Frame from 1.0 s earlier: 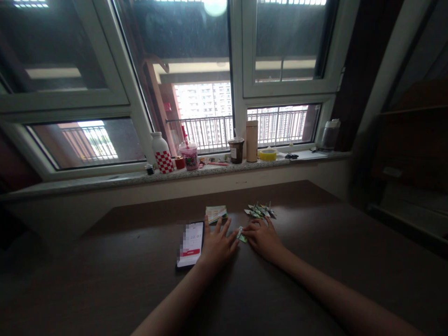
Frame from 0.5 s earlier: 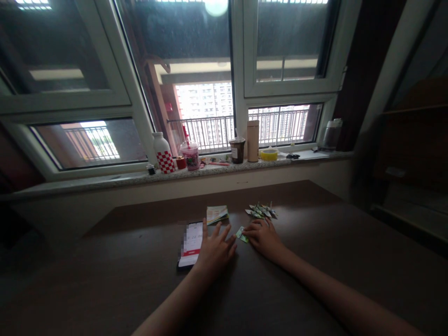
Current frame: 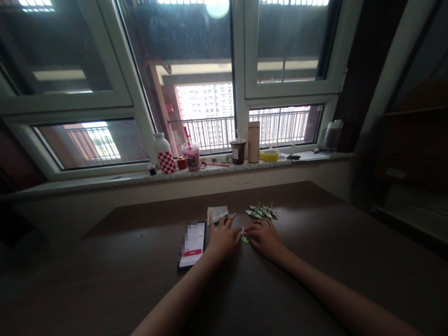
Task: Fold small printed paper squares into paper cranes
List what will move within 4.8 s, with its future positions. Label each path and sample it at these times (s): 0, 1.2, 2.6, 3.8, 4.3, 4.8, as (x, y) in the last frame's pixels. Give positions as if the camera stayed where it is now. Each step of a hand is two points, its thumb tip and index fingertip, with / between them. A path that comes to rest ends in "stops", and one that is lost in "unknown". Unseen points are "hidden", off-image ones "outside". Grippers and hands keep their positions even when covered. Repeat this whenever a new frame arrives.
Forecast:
left hand: (243, 233)/(244, 229) (238, 244)/(239, 238) (242, 234)/(243, 230) stops
right hand: (248, 238)/(242, 236) (248, 237)/(242, 235) (248, 236)/(247, 230) (248, 234)/(245, 226) (248, 235)/(247, 232) (248, 233)/(254, 235)

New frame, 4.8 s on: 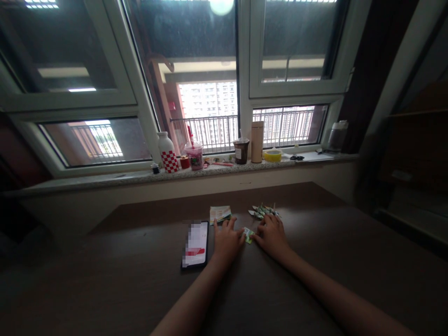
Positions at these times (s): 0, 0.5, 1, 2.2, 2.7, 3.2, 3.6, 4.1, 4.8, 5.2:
small green and white folded paper: (249, 236) (247, 236) (248, 236) (248, 235) (247, 234) (247, 236) (246, 236) (251, 226) (249, 232) (247, 233)
right hand: (252, 233)/(257, 236) (252, 236)/(246, 229) (251, 235)/(246, 229) (252, 236)/(247, 230) (252, 235)/(254, 231) (252, 236)/(249, 232) (252, 236)/(249, 231) (257, 227)/(253, 224) (255, 232)/(248, 229) (253, 234)/(247, 231)

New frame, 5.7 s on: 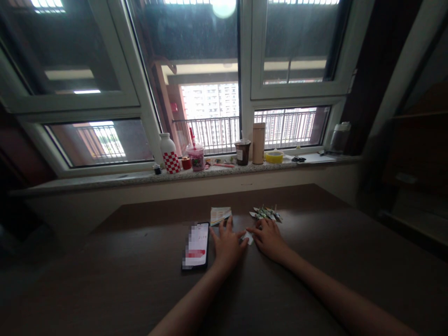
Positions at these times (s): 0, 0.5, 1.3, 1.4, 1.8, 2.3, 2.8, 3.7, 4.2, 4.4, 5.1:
left hand: (248, 239)/(247, 232) (248, 240)/(247, 231) (249, 239)/(247, 229) (249, 239)/(248, 229) (247, 243)/(249, 233) (248, 243)/(246, 242) (248, 244)/(246, 232) stops
right hand: (254, 236)/(247, 229) (254, 235)/(257, 235) (252, 236)/(246, 235) (252, 236)/(246, 235) (253, 237)/(246, 234) (253, 238)/(247, 236) (254, 237)/(251, 231) stops

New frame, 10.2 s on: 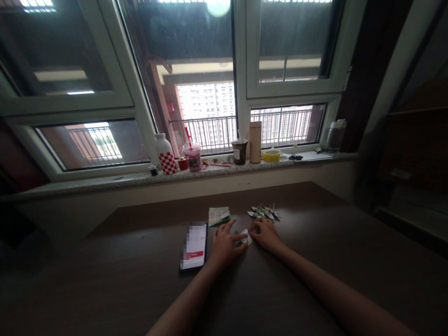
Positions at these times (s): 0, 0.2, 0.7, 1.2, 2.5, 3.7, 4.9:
right hand: (251, 233)/(250, 231) (251, 233)/(250, 232) (250, 237)/(249, 231) (248, 241)/(249, 231) (247, 244)/(249, 232) (252, 231)/(252, 230) (248, 236)/(247, 237)

